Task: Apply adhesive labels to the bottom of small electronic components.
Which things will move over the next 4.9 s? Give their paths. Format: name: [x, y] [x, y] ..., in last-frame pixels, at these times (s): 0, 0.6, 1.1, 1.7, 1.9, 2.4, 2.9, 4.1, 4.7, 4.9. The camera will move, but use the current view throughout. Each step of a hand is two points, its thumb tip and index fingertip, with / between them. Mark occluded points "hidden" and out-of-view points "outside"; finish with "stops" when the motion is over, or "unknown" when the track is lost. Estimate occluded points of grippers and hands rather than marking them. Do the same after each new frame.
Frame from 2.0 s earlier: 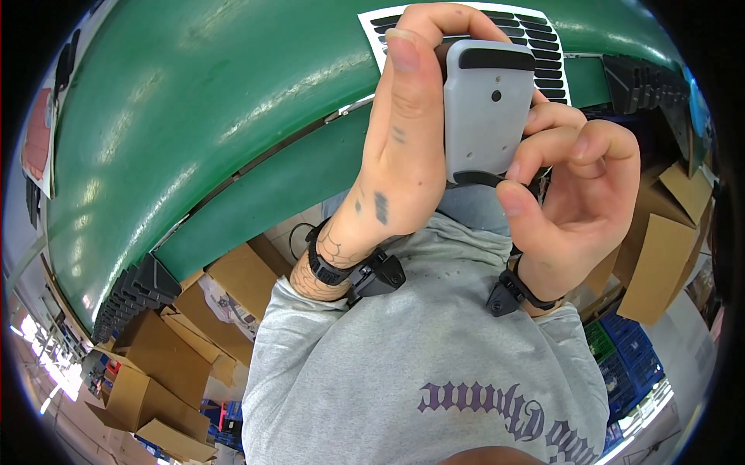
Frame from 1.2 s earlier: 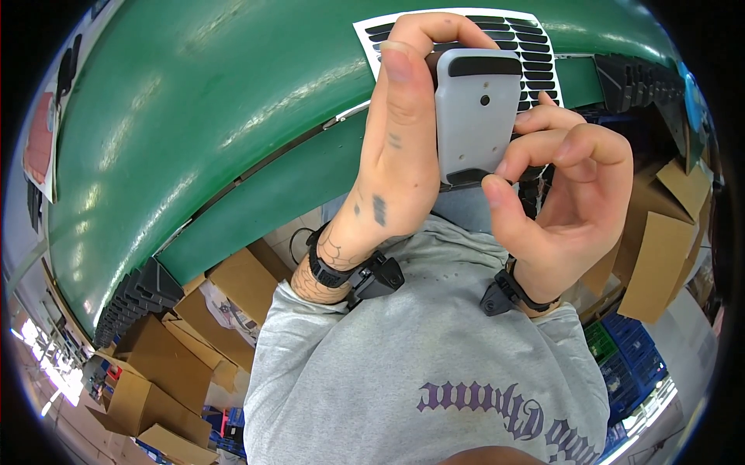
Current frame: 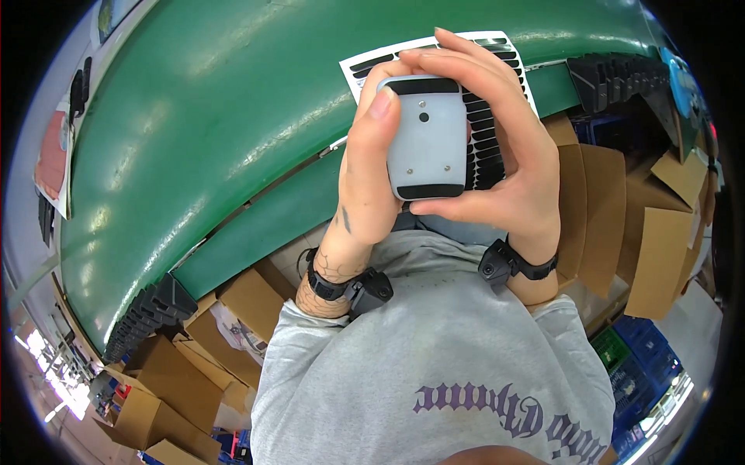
black charging dock with pale grey base: [426, 137] [441, 117] [441, 118] [439, 118] [440, 121] [443, 123] [451, 128] hidden hidden hidden
black adhesive strip: [430, 191] [441, 173] [440, 171] [438, 170] [440, 173] [446, 174] [455, 177] hidden hidden hidden
left hand: [379, 80]/[432, 65] [449, 173]/[428, 61] [467, 183]/[424, 64] [469, 178]/[423, 63] [465, 184]/[430, 62] [481, 189]/[424, 64] [482, 186]/[416, 61] [379, 80]/[408, 51] [408, 110]/[407, 63] [408, 118]/[405, 66]
right hand: [414, 201]/[424, 56] [452, 160]/[451, 55] [445, 166]/[451, 57] [442, 169]/[449, 57] [441, 169]/[448, 61] [447, 167]/[449, 64] [444, 175]/[448, 69] unknown

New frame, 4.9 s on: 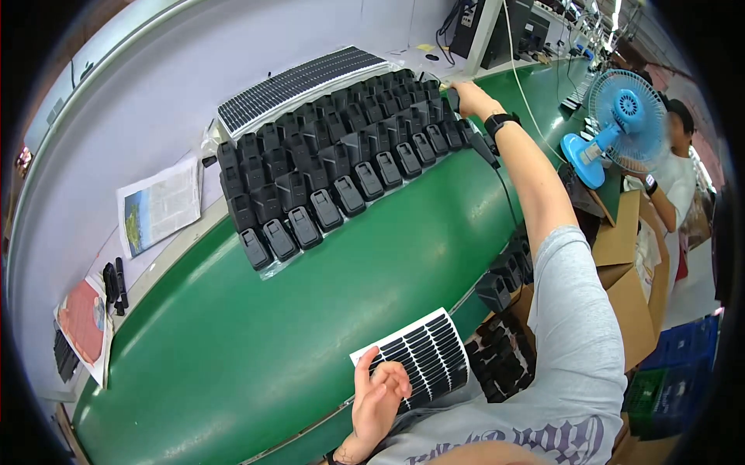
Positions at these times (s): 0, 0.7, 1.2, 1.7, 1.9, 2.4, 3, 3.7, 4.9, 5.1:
black charging dock with pale grey base: [452, 99] [446, 104] [469, 113] [469, 113] [469, 113] [469, 113] [460, 111] [471, 114] [463, 112] [463, 112]
left hand: [382, 385]/[375, 345] [382, 386]/[373, 345] [384, 384]/[378, 344] [380, 382]/[374, 339] [374, 381]/[372, 338] [364, 382]/[365, 346] stops
right hand: [465, 114]/[451, 89] [445, 114]/[445, 93] [461, 110]/[463, 100] [631, 264]/[616, 230] [610, 251]/[602, 242] [502, 109]/[513, 113] [456, 117]/[463, 115] [457, 108]/[468, 100] [466, 78]/[467, 80] [536, 84]/[510, 85]

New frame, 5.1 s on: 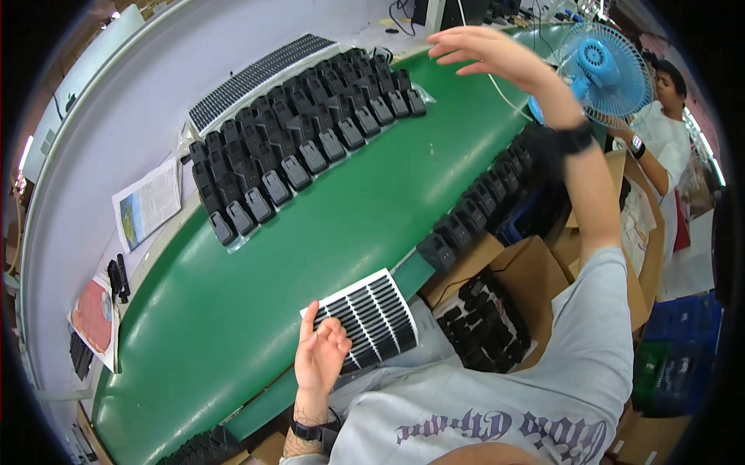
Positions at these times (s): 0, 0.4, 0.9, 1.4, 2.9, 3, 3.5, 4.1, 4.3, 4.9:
black charging dock with pale grey base: hidden hidden hidden hidden [326, 337] [325, 340] [320, 343] [315, 348] stops
left hand: [313, 335]/[315, 301] [303, 334]/[304, 295] [298, 339]/[297, 300] [308, 334]/[309, 294] [284, 331]/[322, 298] [282, 335]/[321, 300] unknown
right hand: [450, 35]/[432, 42] [531, 287]/[526, 283] [443, 306]/[449, 314] [475, 301]/[470, 301] [370, 347]/[369, 338] [364, 353]/[361, 344] [358, 357]/[360, 344] stops

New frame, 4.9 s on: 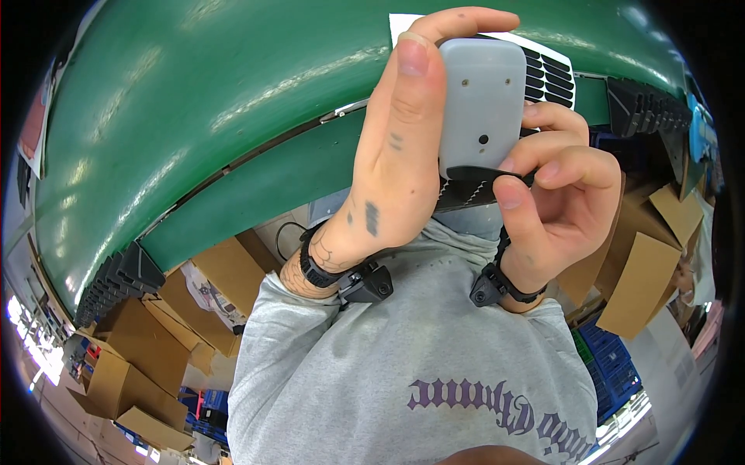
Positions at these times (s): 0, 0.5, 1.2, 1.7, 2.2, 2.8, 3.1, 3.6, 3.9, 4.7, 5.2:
black charging dock with pale grey base: [481, 108] [485, 113] [469, 107] [470, 99] [458, 85] [432, 84] [442, 75] [425, 86] [428, 88] [455, 99] [453, 73]
black adhesive strip: [484, 173] [481, 172] [465, 170] [464, 159] [450, 142] [393, 118] [401, 91] [383, 110] [389, 112] [416, 123] [398, 61]
white sheet of black adhesive strips: [531, 96] [531, 96] [531, 96] [531, 96] [531, 96] [531, 96] [531, 96] [531, 96] [531, 96] [531, 96] [507, 138]
left hand: [392, 42]/[510, 26] [384, 38]/[507, 25] [383, 33]/[475, 41] [415, 30]/[488, 43] [491, 140]/[460, 41] [454, 118]/[425, 23] [438, 87]/[443, 35] [415, 100]/[429, 46] [423, 103]/[431, 51] [464, 149]/[457, 56] [462, 111]/[445, 29]
right hand: [494, 181]/[545, 168] [494, 172]/[545, 169] [493, 172]/[560, 116] [447, 170]/[498, 35] [471, 128]/[489, 36] [625, 122]/[616, 20] unknown

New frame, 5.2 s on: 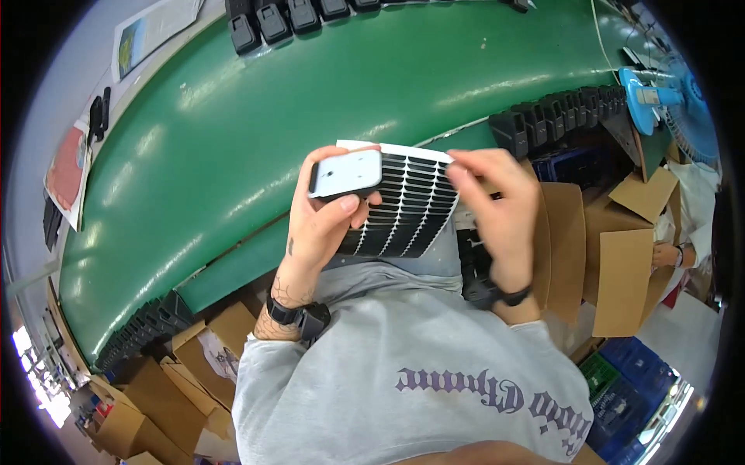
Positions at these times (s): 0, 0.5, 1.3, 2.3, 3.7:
black charging dock with pale grey base: [346, 176] [341, 207] [329, 199] [327, 201] [319, 203]
black adhesive strip: [314, 178] [306, 203] [317, 169] [319, 170] [313, 179]
white sheet of black adhesive strips: [396, 202] [372, 227] [383, 208] [361, 193] [361, 193]
left hand: [350, 198]/[342, 147] [348, 230]/[320, 164] [274, 181]/[330, 150] [270, 174]/[331, 152] [258, 189]/[334, 157]
right hand: [455, 176]/[456, 159] [382, 167]/[379, 134] [423, 158]/[426, 144] [372, 226]/[381, 171] [368, 232]/[374, 175]

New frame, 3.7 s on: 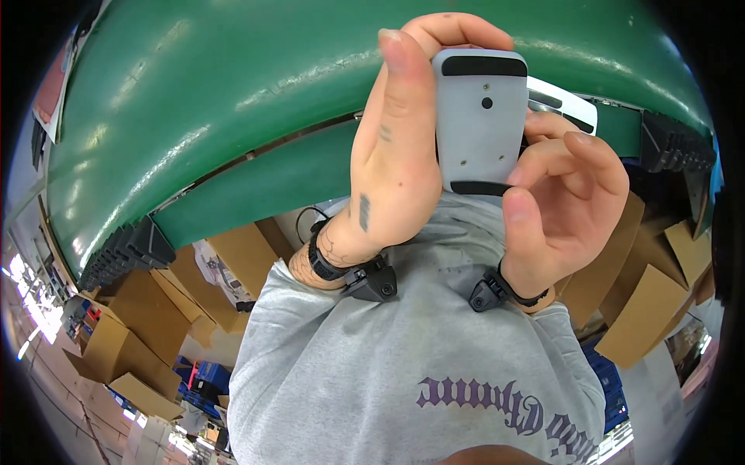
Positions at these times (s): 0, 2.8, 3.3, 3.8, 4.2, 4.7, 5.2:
black charging dock with pale grey base: [481, 121] hidden hidden hidden [482, 124] [498, 112] [508, 99]
black adhesive strip: [484, 66] hidden hidden hidden [485, 75] [511, 61] [518, 52]
black adhesive strip: [480, 188] [489, 190] [488, 189] [484, 188] [485, 185] [489, 171] [493, 150]
right hand: [508, 194]/[572, 116] [511, 195]/[582, 125] [512, 193]/[574, 128] [507, 186]/[555, 124] [520, 186]/[592, 104] [488, 170]/[542, 60] [506, 146]/[551, 55]

